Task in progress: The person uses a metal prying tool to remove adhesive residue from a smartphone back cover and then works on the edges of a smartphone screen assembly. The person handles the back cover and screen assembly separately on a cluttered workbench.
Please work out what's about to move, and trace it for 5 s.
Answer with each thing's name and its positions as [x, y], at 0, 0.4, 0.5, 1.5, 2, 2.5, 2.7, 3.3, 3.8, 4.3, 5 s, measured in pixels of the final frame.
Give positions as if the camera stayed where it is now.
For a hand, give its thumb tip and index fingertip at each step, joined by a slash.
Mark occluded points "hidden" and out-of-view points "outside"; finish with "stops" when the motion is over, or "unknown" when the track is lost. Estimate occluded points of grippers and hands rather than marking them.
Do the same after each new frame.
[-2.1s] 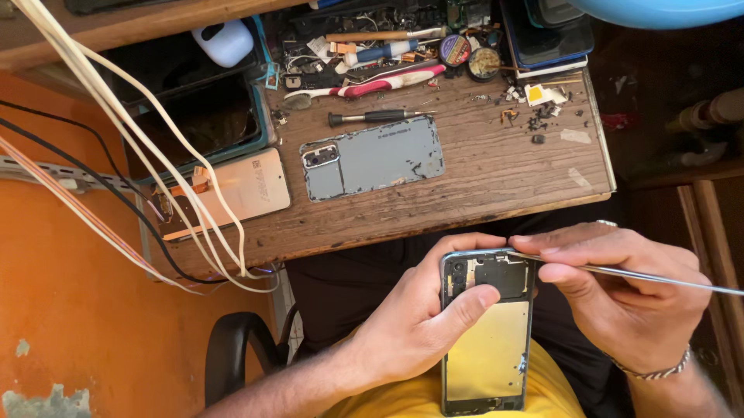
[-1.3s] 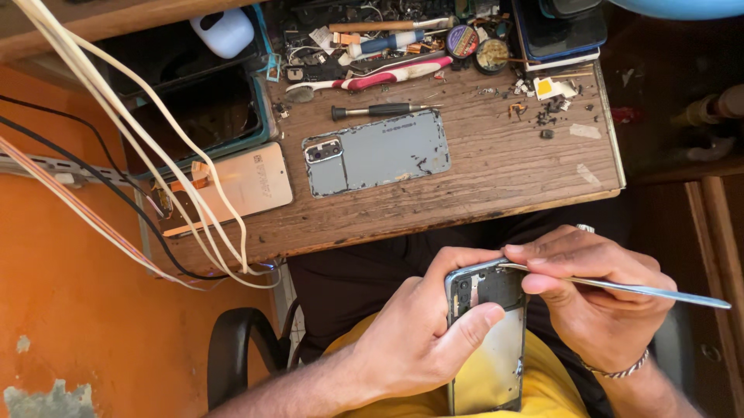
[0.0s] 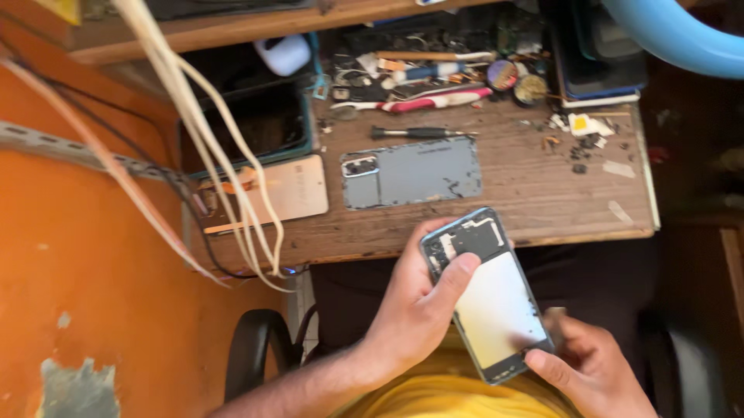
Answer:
opened smartphone body: [488, 296] [545, 251] [553, 225] [541, 203] [530, 182] [523, 192] stops
metal tweezers (prying tool): [556, 329] [620, 299] [627, 280] [599, 260] [586, 259] [652, 312] [668, 306] [701, 301] [672, 278] [500, 180] [466, 223]
grey phone back cover: [412, 173] [412, 173] [412, 173] [412, 173] [412, 173] [412, 173] [412, 173] [403, 185] [414, 172] [401, 216] [379, 241]
left hand: [472, 257]/[465, 228] [407, 225]/[386, 172] [384, 215]/[361, 141] [438, 179]/[453, 151] [590, 210]/[598, 204] [438, 209]/[431, 187] [388, 213]/[367, 148] [375, 228]/[364, 161] [378, 195]/[363, 175] [388, 264]/[387, 228] [375, 229]/[378, 221]
right hand: [539, 361]/[530, 344] [584, 303]/[571, 311] [595, 278]/[584, 287] [570, 260]/[557, 269] [569, 259]/[547, 260] [615, 294]/[602, 291] [622, 285]/[610, 283] [653, 279]/[634, 274] [611, 254]/[607, 247] [445, 190]/[453, 187] [465, 225]/[453, 211]

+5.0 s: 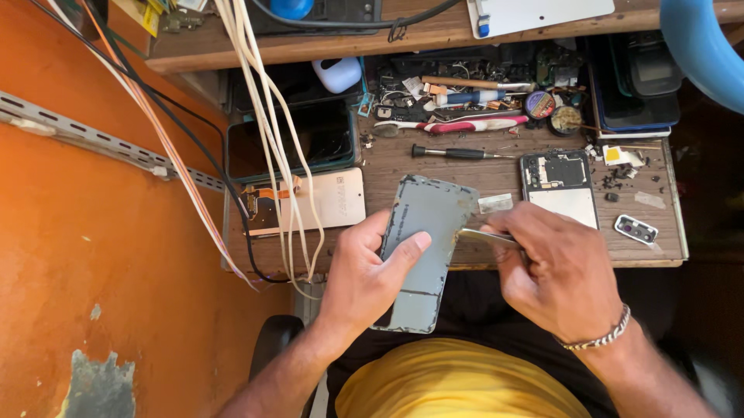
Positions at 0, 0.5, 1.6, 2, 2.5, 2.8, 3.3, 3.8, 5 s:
metal tweezers (prying tool): [511, 242] [529, 230] [523, 273] [523, 291] [555, 281] [652, 243] [640, 247] [651, 240] [621, 245]
grey phone back cover: [423, 252] [411, 244] [449, 290] [441, 308] [465, 301] [541, 239] [535, 235] [534, 236] [511, 219]
left hand: [425, 240]/[426, 233] [416, 230]/[415, 226] [422, 218]/[418, 203] [418, 226]/[411, 212] [390, 216]/[390, 219] [423, 245]/[435, 227] [452, 263]/[451, 259] [430, 248]/[422, 249] [501, 305]/[489, 297]
right hand: [509, 244]/[500, 229] [521, 237]/[507, 213] [475, 280]/[488, 285] [469, 294]/[485, 304] [504, 287]/[510, 296] [587, 236]/[593, 249] [569, 242]/[577, 256] [579, 235]/[585, 253] [557, 242]/[557, 245]

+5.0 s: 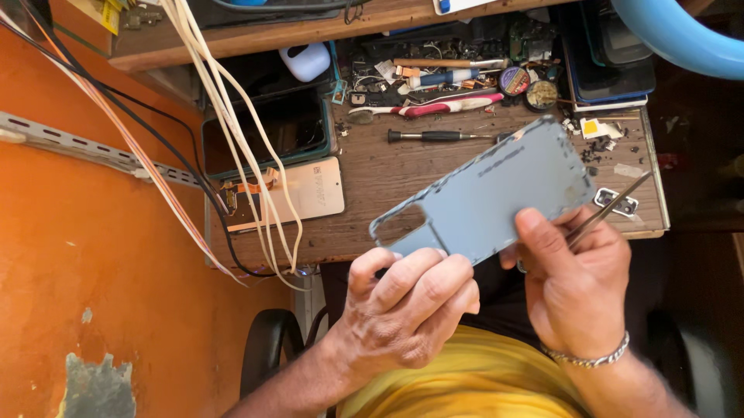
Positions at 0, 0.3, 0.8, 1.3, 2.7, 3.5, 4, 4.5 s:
metal tweezers (prying tool): [595, 218] [607, 223] [571, 249] [624, 228] [627, 269] [662, 224] [630, 248] [612, 263]
grey phone back cover: [486, 200] [491, 199] [472, 217] [511, 192] [527, 215] [563, 175] [527, 204] [513, 214]
left hand: [476, 287]/[464, 279] [520, 379]/[460, 342] [464, 285]/[470, 261] [454, 317]/[457, 299] [417, 251]/[414, 266] [440, 300]/[418, 267] [413, 241]/[420, 252] [396, 233]/[389, 237]
right hand: [532, 219]/[533, 223] [532, 221]/[539, 221] [500, 255]/[506, 254] [544, 221]/[548, 213] [536, 237]/[548, 235] [591, 205]/[590, 199] [542, 234]/[546, 241] [528, 245]/[537, 249]

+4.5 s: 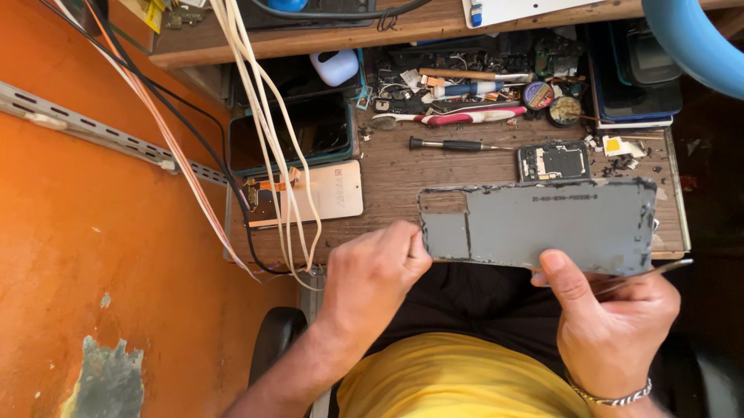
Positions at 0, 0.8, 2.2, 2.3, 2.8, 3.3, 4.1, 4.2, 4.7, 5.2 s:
metal tweezers (prying tool): [634, 280] [599, 306] [697, 269] [697, 270] [662, 280] [630, 297] [548, 310] [579, 281] [560, 250] [514, 271]
grey phone back cover: [535, 224] [523, 239] [569, 217] [575, 216] [542, 223] [536, 229] [499, 245] [523, 223] [454, 192] [474, 236]
left hand: [415, 236]/[407, 240] [423, 236]/[414, 229] [385, 271]/[372, 282] [424, 315]/[429, 298] [440, 278]/[445, 269] [444, 251]/[444, 247] [460, 303]/[472, 290] [440, 288]/[445, 280] [450, 263]/[461, 252] [462, 277]/[465, 254]
right hand: [548, 256]/[556, 261] [523, 275]/[530, 270] [592, 250]/[592, 246] [600, 247]/[598, 243] [564, 261]/[569, 253] [535, 266]/[553, 261] [488, 273]/[506, 269] [509, 261]/[518, 266] [496, 256]/[497, 243] [484, 258]/[489, 247]

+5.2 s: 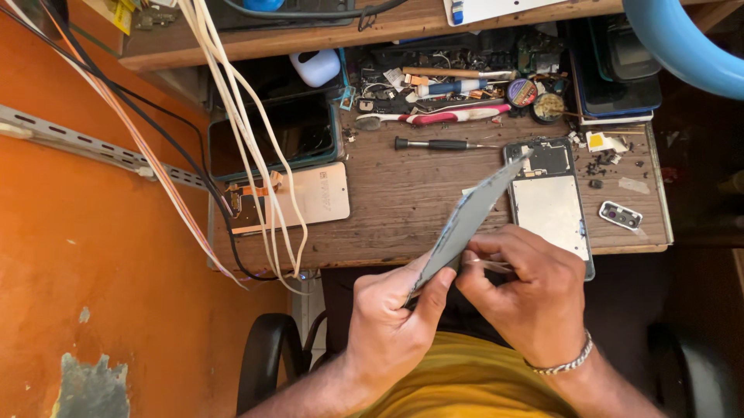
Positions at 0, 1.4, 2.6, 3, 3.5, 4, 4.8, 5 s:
metal tweezers (prying tool): [500, 266] [486, 300] [531, 290] [588, 313] [543, 301] [486, 298] [557, 290] [506, 286]
grey phone back cover: [459, 232] [410, 238] [410, 240] [397, 234] [393, 239] [400, 248] [369, 233] [382, 248]
left hand: [448, 273]/[451, 251] [434, 253]/[447, 240] [433, 257]/[441, 230] [423, 250]/[433, 228] [428, 261]/[437, 246] [448, 266]/[447, 245] [414, 252]/[413, 224] [431, 261]/[431, 237]
right hand: [470, 253]/[475, 242] [464, 246]/[474, 245] [479, 265]/[476, 255] [505, 304]/[500, 308] [466, 281]/[475, 251] [467, 240]/[472, 239] [484, 270]/[500, 264] [457, 257]/[463, 239]

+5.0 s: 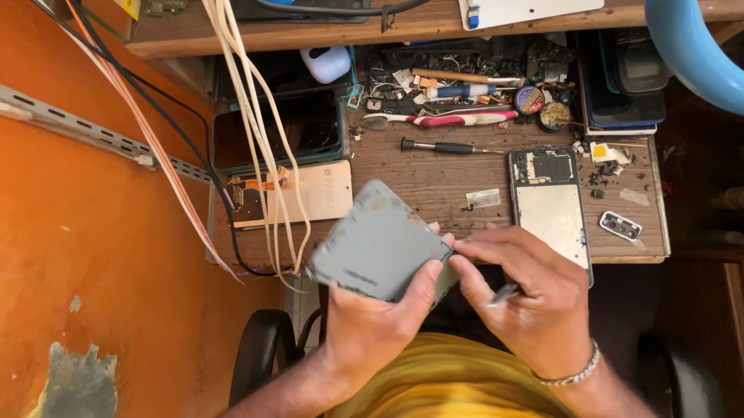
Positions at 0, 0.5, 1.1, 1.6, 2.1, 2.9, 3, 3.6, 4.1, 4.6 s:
metal tweezers (prying tool): [507, 293] [498, 290] [560, 309] [504, 266] [504, 289] [496, 280] [518, 284] [487, 280] [529, 270] [554, 263]
grey phone back cover: [384, 250] [385, 249] [368, 229] [397, 239] [405, 251] [414, 273] [404, 259] [407, 260] [414, 224] [439, 194]
left hand: [433, 265]/[434, 241] [432, 261]/[432, 239] [410, 247]/[410, 225] [430, 260]/[438, 243] [438, 272]/[436, 272] [449, 291]/[443, 279] [444, 287]/[438, 275] [446, 278]/[437, 269] [380, 217]/[417, 232] [426, 261]/[426, 268]
right hand: [458, 262]/[465, 244] [465, 248]/[471, 243] [484, 273]/[501, 258] [487, 248]/[486, 237] [473, 279]/[478, 261] [471, 258]/[478, 253] [486, 258]/[486, 248] [471, 257]/[481, 250] [476, 274]/[479, 260] [510, 244]/[513, 246]

